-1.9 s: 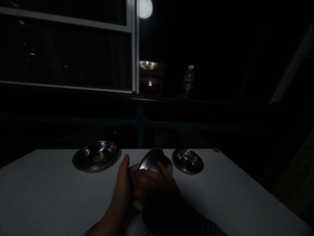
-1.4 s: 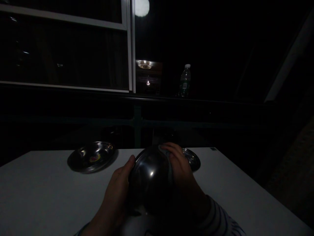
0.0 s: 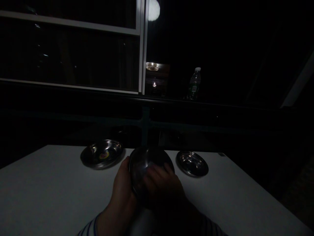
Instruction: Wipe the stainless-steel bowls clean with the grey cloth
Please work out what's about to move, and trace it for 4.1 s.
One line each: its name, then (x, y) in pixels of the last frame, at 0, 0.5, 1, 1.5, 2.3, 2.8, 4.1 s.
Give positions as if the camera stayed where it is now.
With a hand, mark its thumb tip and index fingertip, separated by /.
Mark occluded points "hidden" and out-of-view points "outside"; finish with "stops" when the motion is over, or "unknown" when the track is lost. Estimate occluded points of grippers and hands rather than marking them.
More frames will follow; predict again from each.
deep stainless-steel bowl: (150, 176) (156, 167) (157, 174) (154, 174) (167, 181) (151, 178) (160, 191)
grey cloth: (153, 168) (164, 166) (175, 164) (197, 158) (195, 159) (186, 164) (180, 169)
left hand: (135, 158)/(141, 157) (144, 157)/(151, 174) (137, 151)/(141, 155) (146, 151)/(145, 170) (166, 185)/(168, 189) (161, 200)/(160, 199) (168, 152)/(168, 148)
right hand: (147, 194)/(141, 180) (150, 186)/(143, 173) (178, 155)/(171, 146) (201, 146)/(193, 139) (200, 147)/(192, 139) (186, 152)/(180, 144) (180, 158)/(173, 152)

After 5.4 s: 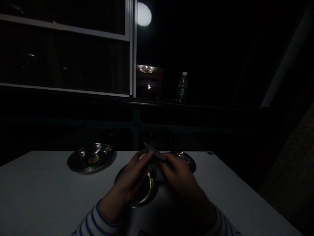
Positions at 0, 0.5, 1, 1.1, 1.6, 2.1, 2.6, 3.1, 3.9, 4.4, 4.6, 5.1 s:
grey cloth: (155, 159) (166, 171) (179, 166) (178, 164) (152, 158) (151, 180) (155, 168) (155, 160) (163, 173) (148, 173) (148, 170) (161, 171)
right hand: (161, 163)/(153, 158) (189, 146)/(185, 144) (181, 145)/(179, 139) (181, 145)/(178, 140) (157, 164)/(158, 161) (171, 156)/(166, 158) (186, 149)/(182, 146) (186, 148)/(184, 148) (183, 146)/(178, 143) (163, 180)/(155, 177) (160, 183)/(153, 169) (167, 155)/(165, 156)

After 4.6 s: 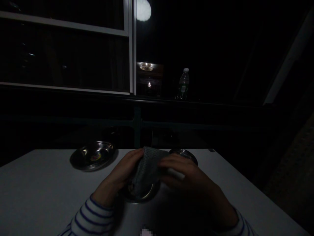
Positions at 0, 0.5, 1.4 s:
grey cloth: (150, 168) (163, 168) (159, 156)
left hand: (149, 151)/(154, 154) (154, 168)/(155, 152) (124, 168)/(122, 172)
right hand: (162, 180)/(154, 166) (168, 152)/(167, 153) (162, 162)/(155, 152)

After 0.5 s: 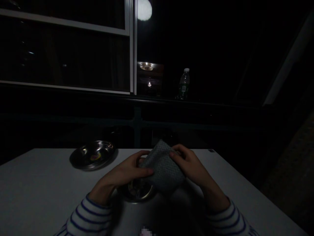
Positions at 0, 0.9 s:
grey cloth: (163, 168) (159, 156)
left hand: (154, 167)/(155, 152) (124, 167)/(123, 172)
right hand: (169, 152)/(167, 153) (162, 161)/(156, 152)

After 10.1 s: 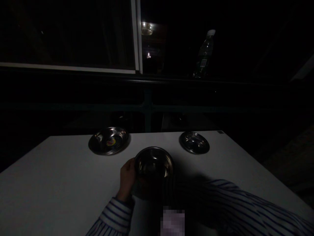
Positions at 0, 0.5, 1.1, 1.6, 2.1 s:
grey cloth: hidden hidden (139, 160) (141, 156) (150, 151)

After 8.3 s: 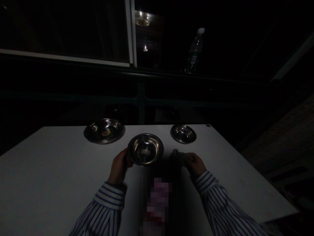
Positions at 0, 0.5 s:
grey cloth: (178, 161) (184, 168)
right hand: (183, 155)/(183, 156) (197, 168)/(195, 158)

